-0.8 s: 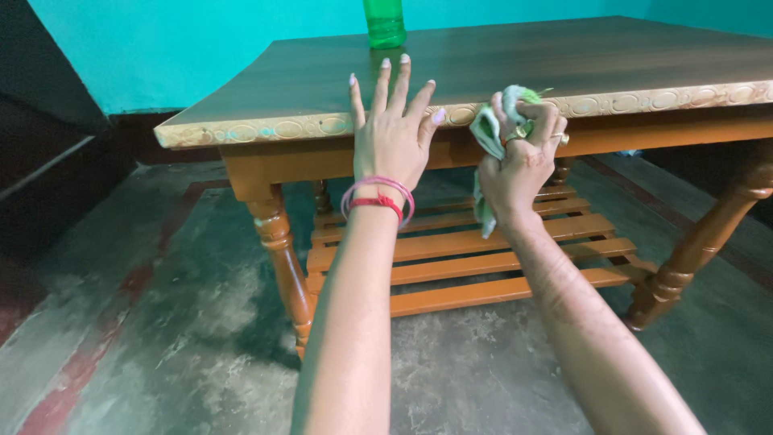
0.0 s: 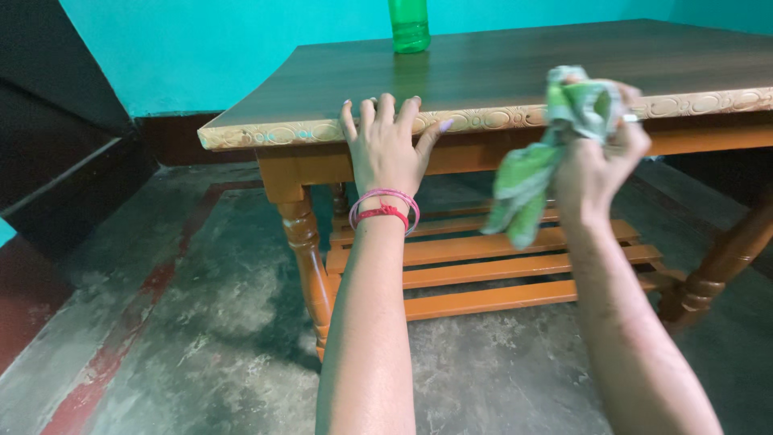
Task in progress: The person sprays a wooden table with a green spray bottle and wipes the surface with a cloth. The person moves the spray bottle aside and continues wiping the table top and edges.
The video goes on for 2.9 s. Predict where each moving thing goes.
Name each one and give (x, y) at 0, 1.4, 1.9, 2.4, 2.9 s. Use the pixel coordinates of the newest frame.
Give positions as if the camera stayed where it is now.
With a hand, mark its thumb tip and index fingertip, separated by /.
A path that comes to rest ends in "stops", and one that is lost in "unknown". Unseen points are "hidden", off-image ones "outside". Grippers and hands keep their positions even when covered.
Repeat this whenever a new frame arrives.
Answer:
green and white cloth: (559, 135) (411, 142) (376, 140) (359, 139) (321, 145)
left hand: (449, 121)/(413, 104) (301, 116)/(294, 122) (284, 107)/(275, 120) (241, 107)/(197, 87) (231, 115)/(217, 106)
right hand: (581, 111)/(579, 98) (412, 152)/(400, 108) (369, 163)/(351, 105) (349, 160)/(321, 105) (329, 179)/(279, 137)

